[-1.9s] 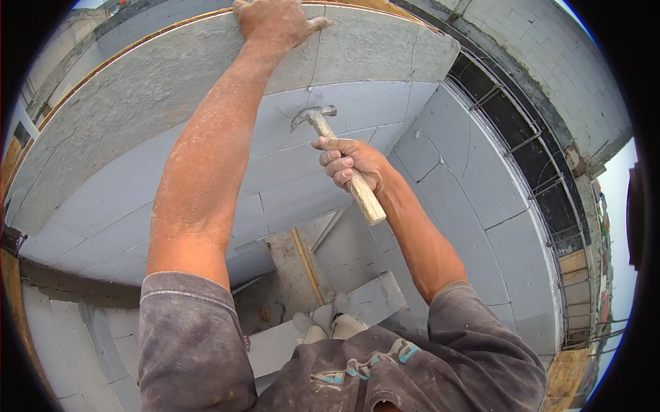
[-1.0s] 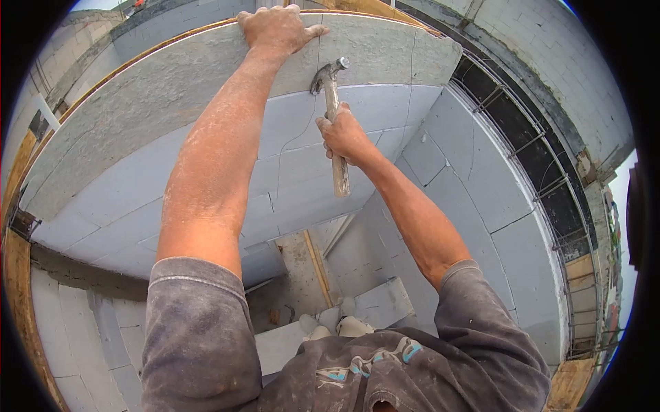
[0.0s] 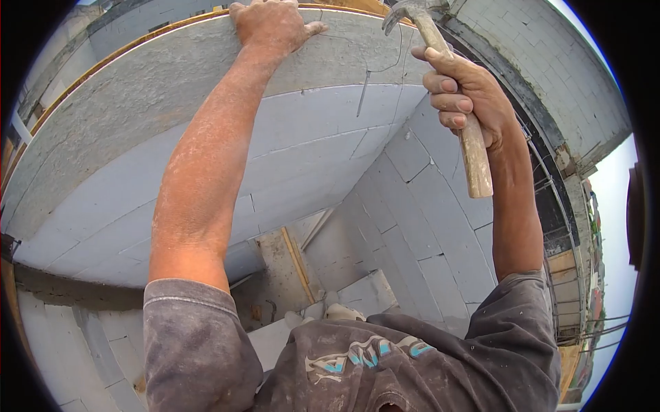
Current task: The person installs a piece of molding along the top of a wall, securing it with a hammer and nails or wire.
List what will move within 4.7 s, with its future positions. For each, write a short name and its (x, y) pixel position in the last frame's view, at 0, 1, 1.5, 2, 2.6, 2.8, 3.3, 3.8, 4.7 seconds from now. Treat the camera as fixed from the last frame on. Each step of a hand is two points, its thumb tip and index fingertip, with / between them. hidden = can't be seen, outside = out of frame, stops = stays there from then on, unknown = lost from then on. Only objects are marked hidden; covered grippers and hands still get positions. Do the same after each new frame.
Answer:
claw hammer with wooden handle: (450, 74) (360, 124) (390, 119) (382, 116) (356, 111) (356, 111) (357, 113) (373, 124) (367, 126)
steel nail: (363, 95) (342, 101) (385, 93) (359, 104) (334, 114) (331, 114) (331, 115) (348, 111) (339, 115)
thin tie wire: (379, 70) (333, 93) (410, 63) (363, 99) (334, 110) (332, 111) (330, 104) (351, 105) (339, 102)
left hand: (321, 28)/(284, 17) (323, 33)/(279, 15) (322, 33)/(273, 11) (325, 28)/outside (334, 113)/(317, 120) (334, 103)/(319, 114) (323, 93)/(311, 100) (354, 90)/(340, 84) (326, 90)/(332, 93)
right hand: (439, 54)/(419, 56) (347, 110)/(342, 104) (389, 99)/(384, 97) (369, 113)/(358, 112) (340, 120)/(334, 118) (340, 120)/(332, 118) (342, 121)/(333, 119) (357, 122)/(349, 118) (352, 122)/(341, 118)

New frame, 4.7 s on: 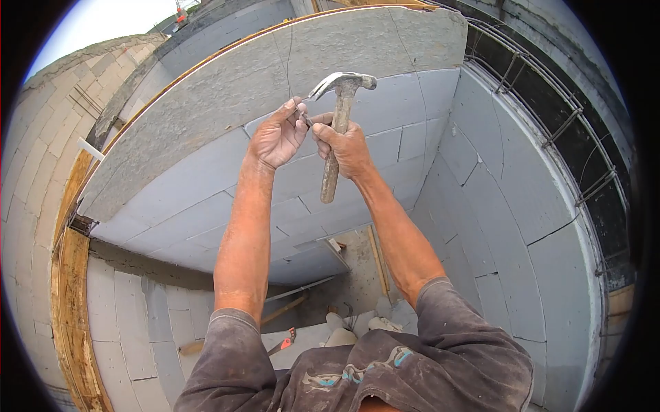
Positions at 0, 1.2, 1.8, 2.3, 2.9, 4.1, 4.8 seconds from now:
claw hammer with wooden handle: (339, 126) (341, 116) (346, 117) (340, 121) (351, 119) (336, 139) (349, 126)
steel nail: (307, 121) hidden (316, 118) (311, 125) (322, 119) (310, 125) (322, 116)
thin tie wire: (299, 109) (306, 114) (299, 107) (305, 121) (316, 115) (302, 121) (315, 113)
left hand: (289, 101)/(299, 101) (302, 87)/(314, 93) (289, 98)/(291, 96) (318, 99)/(327, 103) (289, 71)/(323, 73) (293, 129)/(299, 125) (303, 131)/(313, 126)
right hand: (316, 125)/(313, 123) (322, 124)/(320, 117) (326, 125)/(326, 121) (319, 129)/(317, 128) (331, 126)/(332, 122) (320, 127)/(316, 128) (330, 119)/(331, 122)

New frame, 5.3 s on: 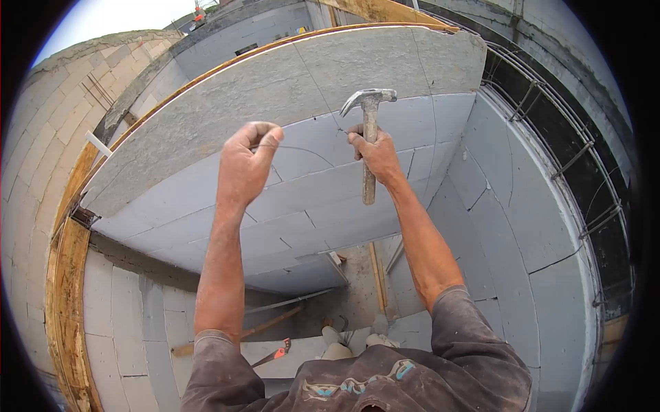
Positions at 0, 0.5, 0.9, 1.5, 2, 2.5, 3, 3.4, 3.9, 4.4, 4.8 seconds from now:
claw hammer with wooden handle: (369, 138) (366, 131) (359, 131) (342, 131) (336, 134) (340, 134) (342, 137) (332, 142) (336, 130) (327, 128) (328, 130)
thin tie wire: (336, 144) (326, 143) (319, 147) (304, 149) (309, 149) (309, 159) (371, 150) (373, 155) (378, 99) (371, 108) (375, 117)
long gray cement-coated board: (270, 84) (275, 91) (276, 95) (295, 90) (309, 94) (303, 84) (278, 94) (272, 101) (273, 99) (266, 105) (250, 106)
left hand: (278, 130)/(279, 135) (286, 65)/(257, 62) (285, 70)/(254, 70) (289, 68)/(258, 67) (287, 69)/(256, 65) (289, 71)/(260, 61) (289, 72)/(260, 66) (288, 74)/(261, 67) (289, 75)/(262, 64) (284, 72)/(261, 61) (291, 59)/(279, 52)
right hand: (350, 136)/(351, 136) (347, 139)/(344, 131) (343, 142)/(336, 132) (326, 136)/(326, 126) (324, 140)/(325, 131) (321, 137)/(324, 129) (328, 124)/(328, 123) (321, 129)/(319, 124) (320, 121)/(325, 123) (313, 117)/(318, 118) (315, 118)/(320, 117)

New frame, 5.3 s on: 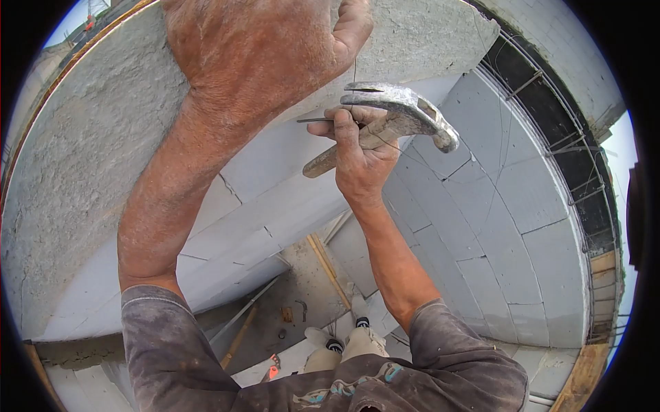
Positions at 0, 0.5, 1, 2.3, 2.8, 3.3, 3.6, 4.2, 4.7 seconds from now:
claw hammer with wooden handle: (363, 139) (364, 152) (365, 152) (400, 168) (375, 176) (387, 183) (386, 183) (389, 186) (392, 152)
steel nail: (312, 121) (315, 118) hidden (333, 124) (328, 131) (334, 141) (342, 136) (342, 137) (325, 136)
thin tie wire: (397, 149) (397, 221) (390, 224) (344, 140) (336, 143) (349, 148) (356, 139) (357, 144) (345, 131)
long gray cement-coated board: (180, 88) (180, 83) (257, 32) stops
left hand: outside (341, 7)/outside (304, 124)/(300, 114) (312, 128)/(306, 123) (303, 131)/(296, 128) (301, 146)/(294, 142) (318, 144)/(308, 143) (312, 139)/(316, 137) (313, 144)/(311, 143)
right hand: (341, 115)/(339, 109) (332, 126)/(327, 117) (323, 130)/(332, 122) (379, 135)/(369, 126) (349, 165)/(341, 158) (359, 161)/(360, 164) (366, 160)/(360, 157) (372, 163)/(361, 160) (359, 129)/(351, 133)

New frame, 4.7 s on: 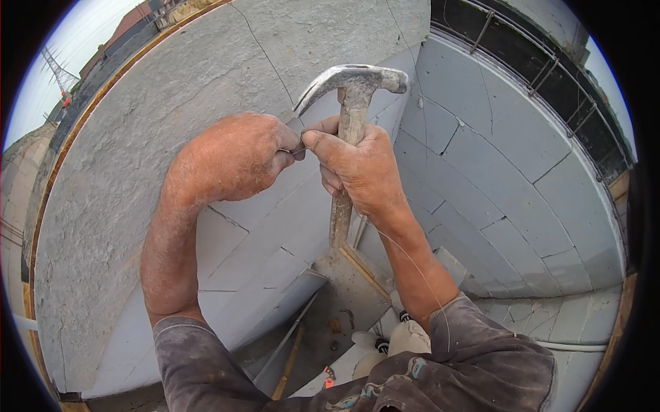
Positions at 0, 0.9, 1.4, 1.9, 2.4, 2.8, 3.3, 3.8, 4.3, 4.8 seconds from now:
claw hammer with wooden handle: (350, 144) (341, 122) (339, 130) (339, 157) (344, 201) (351, 211) (396, 320) (402, 280) (378, 164) (340, 174)
steel nail: (290, 150) (300, 147) (306, 144) (313, 144) (305, 147) (306, 141) (288, 128) (281, 127) (286, 130) (279, 134)
thin tie wire: (303, 140) (294, 126) (288, 108) (314, 129) (318, 150) (327, 167) (300, 165) (300, 161) (302, 154) (294, 153)
left hand: (280, 161)/(281, 160) (280, 157)/(284, 159) (283, 153)/(287, 152) (295, 148)/(298, 146) (290, 151)/(290, 154) (296, 144)/(297, 137) (284, 134)/(288, 128) (283, 134)/(286, 129) (280, 136)/(282, 129) (277, 139)/(278, 134)
right hand: (309, 134)/(309, 140) (296, 131)/(304, 119) (302, 116)/(305, 111) (323, 117)/(315, 127) (332, 152)/(329, 160) (347, 175)/(340, 181) (378, 302)/(382, 295) (396, 282)/(393, 281) (368, 220)/(369, 198) (347, 222)/(355, 213)

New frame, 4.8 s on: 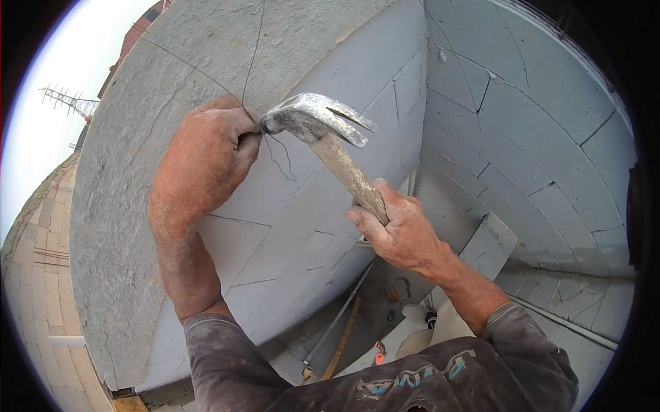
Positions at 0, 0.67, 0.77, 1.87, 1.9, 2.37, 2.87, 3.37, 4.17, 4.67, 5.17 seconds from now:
claw hammer with wooden handle: (338, 161) (381, 172) (335, 165) (463, 202) (398, 178) (330, 168) (320, 74) (342, 55) (408, 203) (314, 118) (315, 115)
thin tie wire: (276, 149) (280, 145) (267, 148) (201, 181) (201, 180) (202, 178) (237, 156) (235, 158) (288, 155) (258, 142) (258, 127)
left hand: (253, 139)/(253, 133) (247, 139)/(249, 134) (247, 140)/(252, 136) (187, 99)/(196, 97) (186, 99)/(196, 97) (189, 94)/(197, 97) (237, 133)/(226, 121) (246, 154)/(241, 124) (241, 110)/(240, 131) (243, 113)/(237, 131) (248, 109)/(236, 130)
right hand: (352, 216)/(363, 202) (355, 211)/(367, 199) (347, 215)/(360, 204) (356, 222)/(361, 217) (348, 221)/(357, 217) (333, 217)/(347, 215) (274, 144)/(285, 122) (273, 82)/(279, 81) (380, 213)/(385, 215) (283, 163)/(291, 147) (274, 142)/(277, 141)

